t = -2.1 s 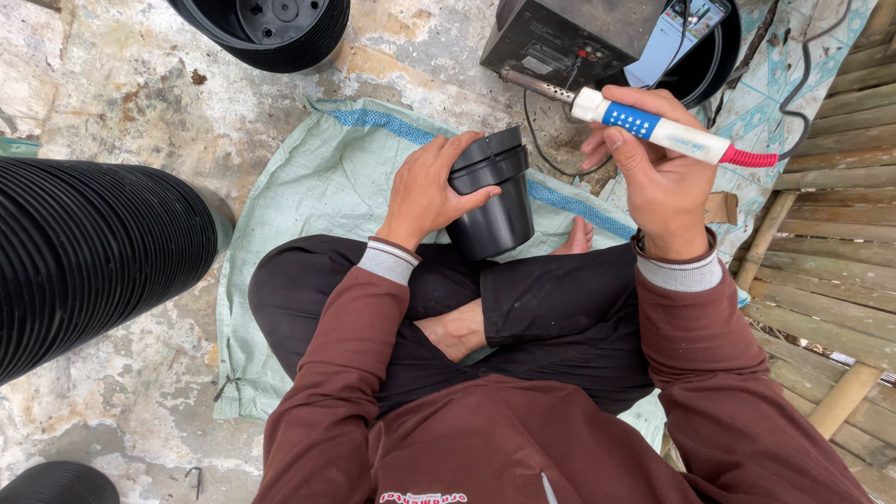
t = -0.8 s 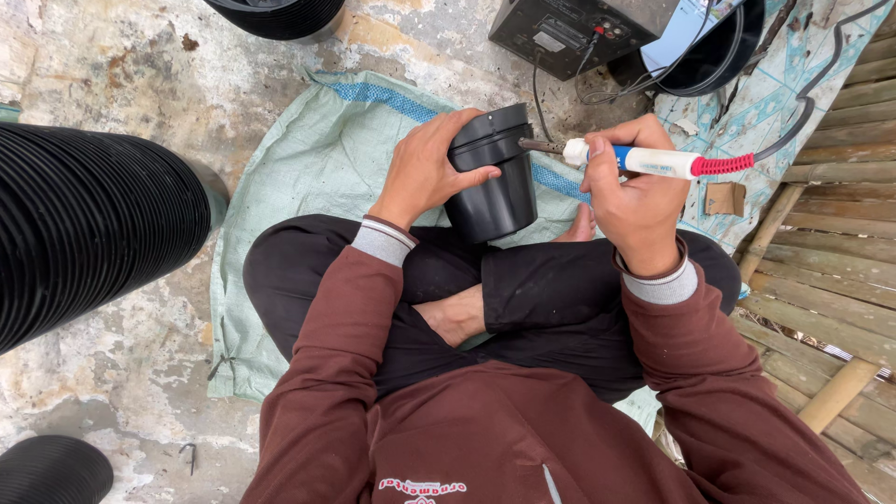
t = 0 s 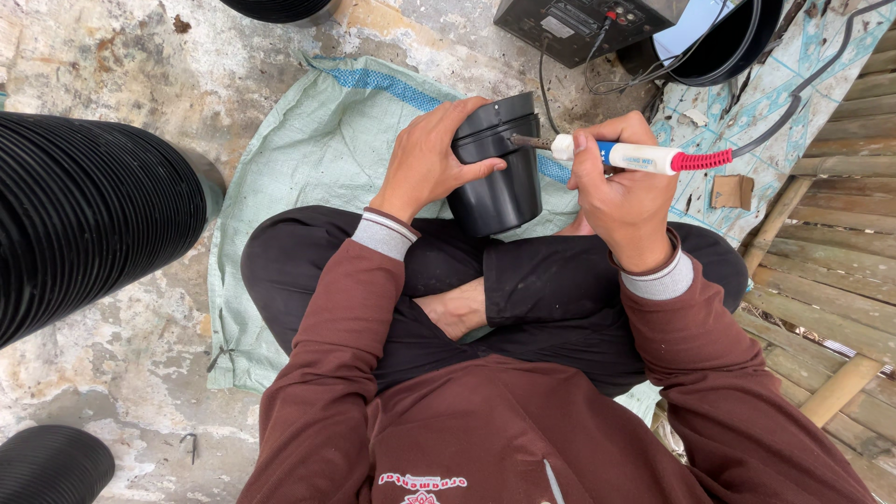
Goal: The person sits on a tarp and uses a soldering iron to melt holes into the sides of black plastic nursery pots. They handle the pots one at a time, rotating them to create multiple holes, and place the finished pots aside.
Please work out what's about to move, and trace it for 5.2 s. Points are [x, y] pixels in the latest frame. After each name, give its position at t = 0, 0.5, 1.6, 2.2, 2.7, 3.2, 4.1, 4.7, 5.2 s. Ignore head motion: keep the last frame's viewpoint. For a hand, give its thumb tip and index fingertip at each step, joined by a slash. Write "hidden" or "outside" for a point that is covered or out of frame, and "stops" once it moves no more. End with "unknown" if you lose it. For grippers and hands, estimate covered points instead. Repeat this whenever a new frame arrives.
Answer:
white and blue soldering iron: [616, 154] hidden [613, 153] [612, 152] [597, 152] [590, 150] [680, 141] [633, 98] [580, 101]
dusty black plastic pot: [494, 113] [494, 112] [493, 113] [493, 112] [494, 113] [493, 113] [489, 123] [511, 86] [500, 160]
black plastic nursery pot: [496, 174] [495, 173] [495, 173] [495, 173] [494, 173] [493, 174] [491, 181] [504, 189] [503, 217]
left hand: [505, 167]/[484, 101] [505, 168]/[485, 101] [506, 167]/[484, 101] [505, 167]/[485, 100] [503, 167]/[483, 100] [502, 166]/[482, 101] [495, 177]/[474, 118] [420, 184]/[418, 83] [497, 221]/[485, 153]

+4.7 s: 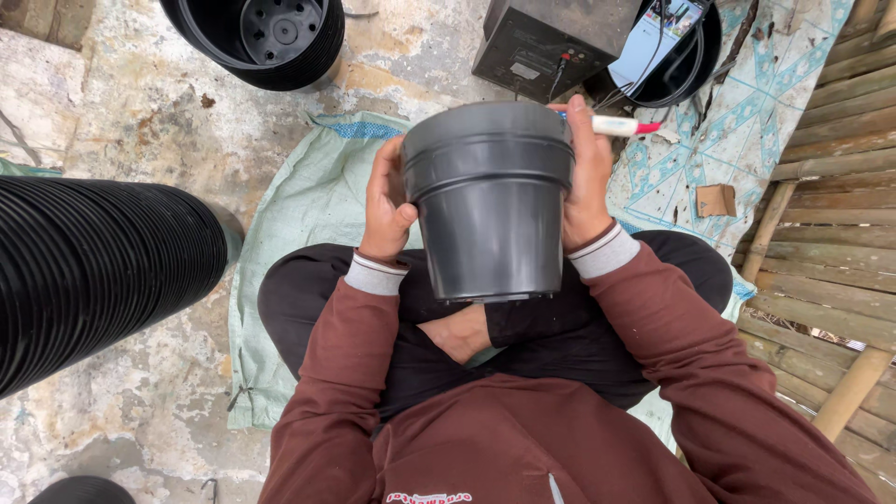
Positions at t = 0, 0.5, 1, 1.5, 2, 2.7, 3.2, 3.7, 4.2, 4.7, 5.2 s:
white and blue soldering iron: [595, 123] [549, 131] [606, 167] [578, 180] [573, 179] [560, 175] [550, 177] [558, 181] [594, 133] [550, 136] [593, 169]
dusty black plastic pot: [486, 123] [485, 187] [472, 155] [472, 153] [473, 152] [473, 153] [473, 155] [472, 154] [479, 122] [490, 191] [465, 162]
black plastic nursery pot: [490, 213] [493, 239] [480, 207] [481, 205] [482, 204] [480, 206] [480, 206] [479, 206] [490, 211] [498, 243] [475, 213]
left hand: [412, 212]/[406, 129] [487, 243]/[471, 183] [487, 201]/[461, 149] [490, 199]/[462, 143] [492, 199]/[463, 142] [490, 200]/[463, 144] [489, 201]/[463, 146] [488, 203]/[461, 148] [409, 213]/[412, 141] [487, 252]/[481, 181] [473, 205]/[454, 152]
right hand: [578, 103]/[551, 116] [530, 116]/[530, 123] [576, 150]/[578, 155] [545, 166]/[551, 167] [544, 165]/[551, 169] [523, 166]/[533, 169] [514, 169]/[524, 173] [530, 168]/[539, 170] [580, 110]/[558, 114] [533, 130]/[530, 128] [565, 159]/[564, 153]

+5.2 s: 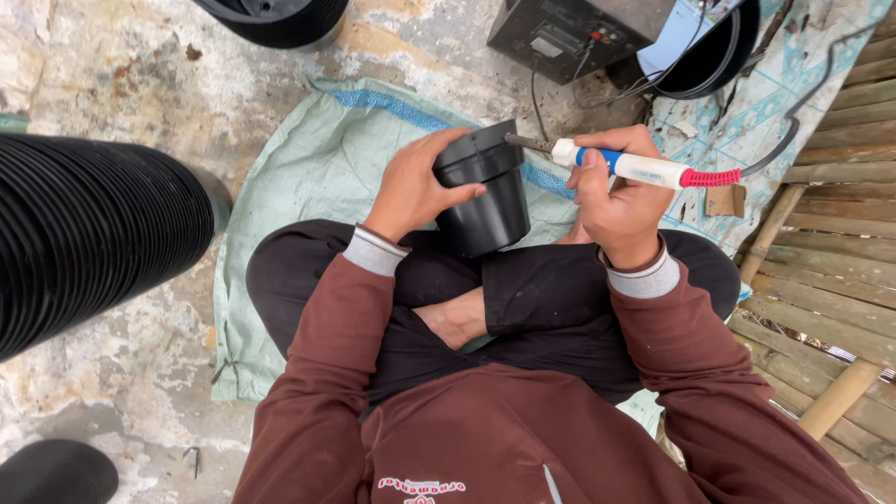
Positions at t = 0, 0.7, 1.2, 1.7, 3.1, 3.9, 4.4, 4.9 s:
white and blue soldering iron: [616, 164] [591, 173] [584, 174] [571, 169] [618, 83] [618, 100] [630, 77] [654, 64]
dusty black plastic pot: [476, 143] [480, 134] [480, 134] [481, 137] [475, 134] [520, 128] [492, 230] hidden
black plastic nursery pot: [482, 197] [486, 192] [486, 192] [486, 193] [490, 194] [513, 204] [522, 297] hidden
left hand: [481, 189]/[465, 130] [489, 186]/[473, 120] [490, 186]/[474, 121] [491, 189]/[475, 125] [471, 183]/[464, 111] [460, 213]/[443, 113] [453, 300]/[450, 254] unknown
right hand: [587, 150]/[586, 143] [563, 162]/[564, 157] [553, 163]/[556, 159] [536, 158]/[540, 159] [602, 58]/[592, 51] [626, 77]/[599, 90] [640, 73]/[611, 77] [669, 50]/[636, 65]

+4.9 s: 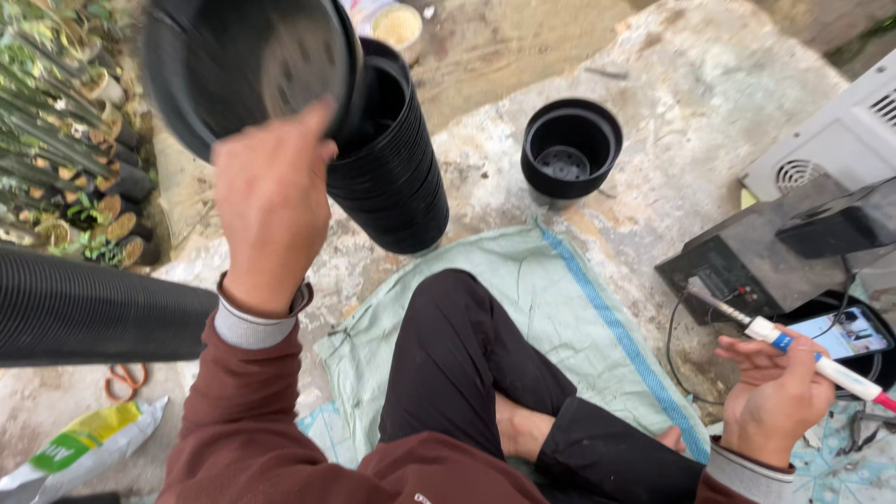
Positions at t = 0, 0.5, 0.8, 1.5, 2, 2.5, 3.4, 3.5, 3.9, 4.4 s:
white and blue soldering iron: [791, 346] [796, 344] [780, 350] [763, 345] [778, 353] [828, 397] [723, 358] [728, 358] [756, 385] [721, 393]
dusty black plastic pot: [252, 67] [310, 42] [585, 92] [584, 139] [585, 102] [664, 292] [636, 363] [635, 359] [629, 329] [628, 326]
black plastic nursery pot: [175, 105] [279, 105] [327, 105] stops
black plastic nursery pot: [571, 146] [571, 146] [571, 146] [571, 146] [630, 146] [731, 351] [660, 402] [657, 396] [628, 353] [619, 339]
left hand: [332, 143]/[324, 115] [406, 142]/[404, 141] [567, 162]/[579, 163] [606, 185]/[596, 172] [608, 153]/[595, 141] [630, 355]/[629, 301] [610, 340]/[589, 348] [605, 336]/[583, 348] [613, 300]/[593, 320] [611, 301]/[592, 322]
right hand: [807, 343]/[776, 340] [808, 334]/[780, 330] [792, 342]/[768, 333] [774, 338]/[750, 330] [790, 346]/[769, 335] [850, 404]/[844, 377] [709, 339]/[701, 336] [713, 338]/[704, 336] [735, 366]/[734, 361] [698, 370]/[701, 368]

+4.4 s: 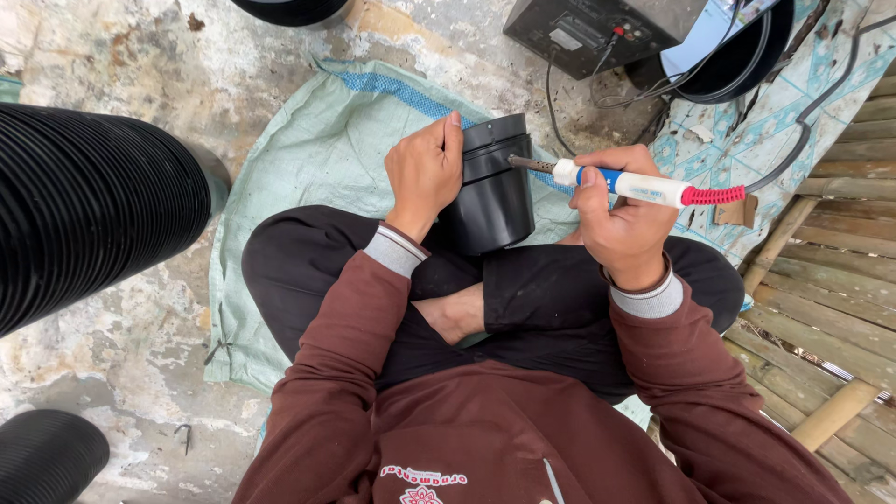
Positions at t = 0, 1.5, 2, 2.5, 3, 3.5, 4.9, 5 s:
white and blue soldering iron: [619, 183] [592, 161] [572, 168] [557, 139] [618, 92] [593, 88] [657, 126] [649, 156]
dusty black plastic pot: [491, 133] [490, 136] [487, 133] [468, 127] [484, 131] [496, 122] [505, 133] [492, 127]
black plastic nursery pot: [489, 193] [487, 196] [483, 199] [454, 227] [481, 247] [489, 212] [510, 210] [500, 199]
left hand: [458, 115]/[451, 151] [459, 118]/[454, 150] [454, 117]/[452, 145] [437, 96]/[440, 122] [403, 73]/[432, 106] [351, 72]/[413, 88] [480, 120]/[465, 150] [468, 109]/[455, 140]
right hand: [587, 168]/[589, 163] [556, 150]/[562, 154] [540, 157]/[546, 161] [535, 130]/[544, 132] [610, 71]/[594, 65] [588, 65]/[574, 70] [625, 108]/[624, 103] [618, 135]/[619, 128]

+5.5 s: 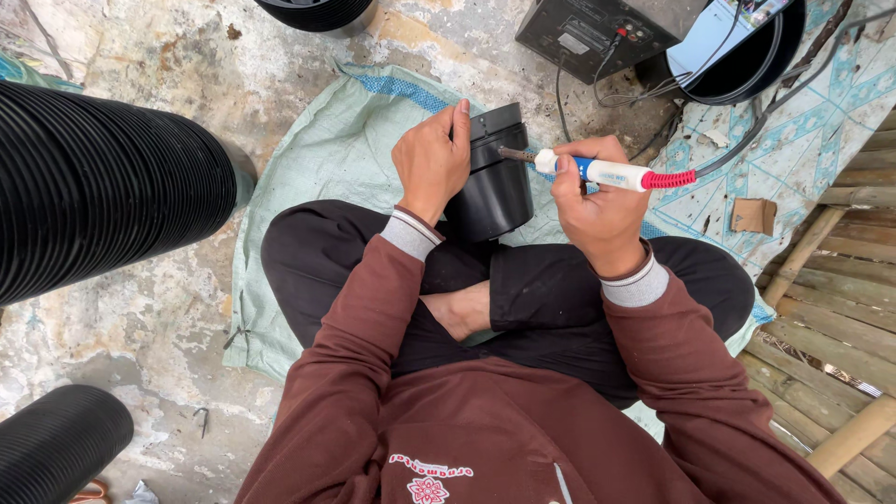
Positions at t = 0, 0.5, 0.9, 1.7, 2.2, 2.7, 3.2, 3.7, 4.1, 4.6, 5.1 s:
white and blue soldering iron: [591, 169] [585, 167] [571, 160] [557, 158] [645, 106] [616, 109] [630, 137] [585, 162] [582, 161] [580, 162] [560, 145]
dusty black plastic pot: [491, 122] [491, 120] [491, 121] [491, 123] [504, 127] [509, 160] [495, 133] [486, 125] stops
black plastic nursery pot: [489, 182] [488, 180] [488, 181] [487, 183] [502, 201] [509, 227] [492, 195] [484, 186] stops
left hand: [466, 104]/[459, 135] [467, 103]/[458, 139] [467, 102]/[460, 136] [466, 101]/[460, 136] [426, 91]/[437, 132] [423, 118]/[457, 112] [470, 114]/[462, 145] [459, 101]/[455, 135] [460, 101]/[455, 137] [459, 102]/[454, 140] [454, 85]/[451, 118]
right hand: [562, 158]/[564, 151] [556, 156]/[559, 151] [544, 152]/[548, 150] [527, 150]/[534, 152] [638, 82]/[620, 75] [596, 81]/[587, 85] [598, 125]/[599, 118] [557, 152]/[558, 148] [554, 153]/[555, 148] [554, 150]/[553, 148] [530, 136]/[536, 138]

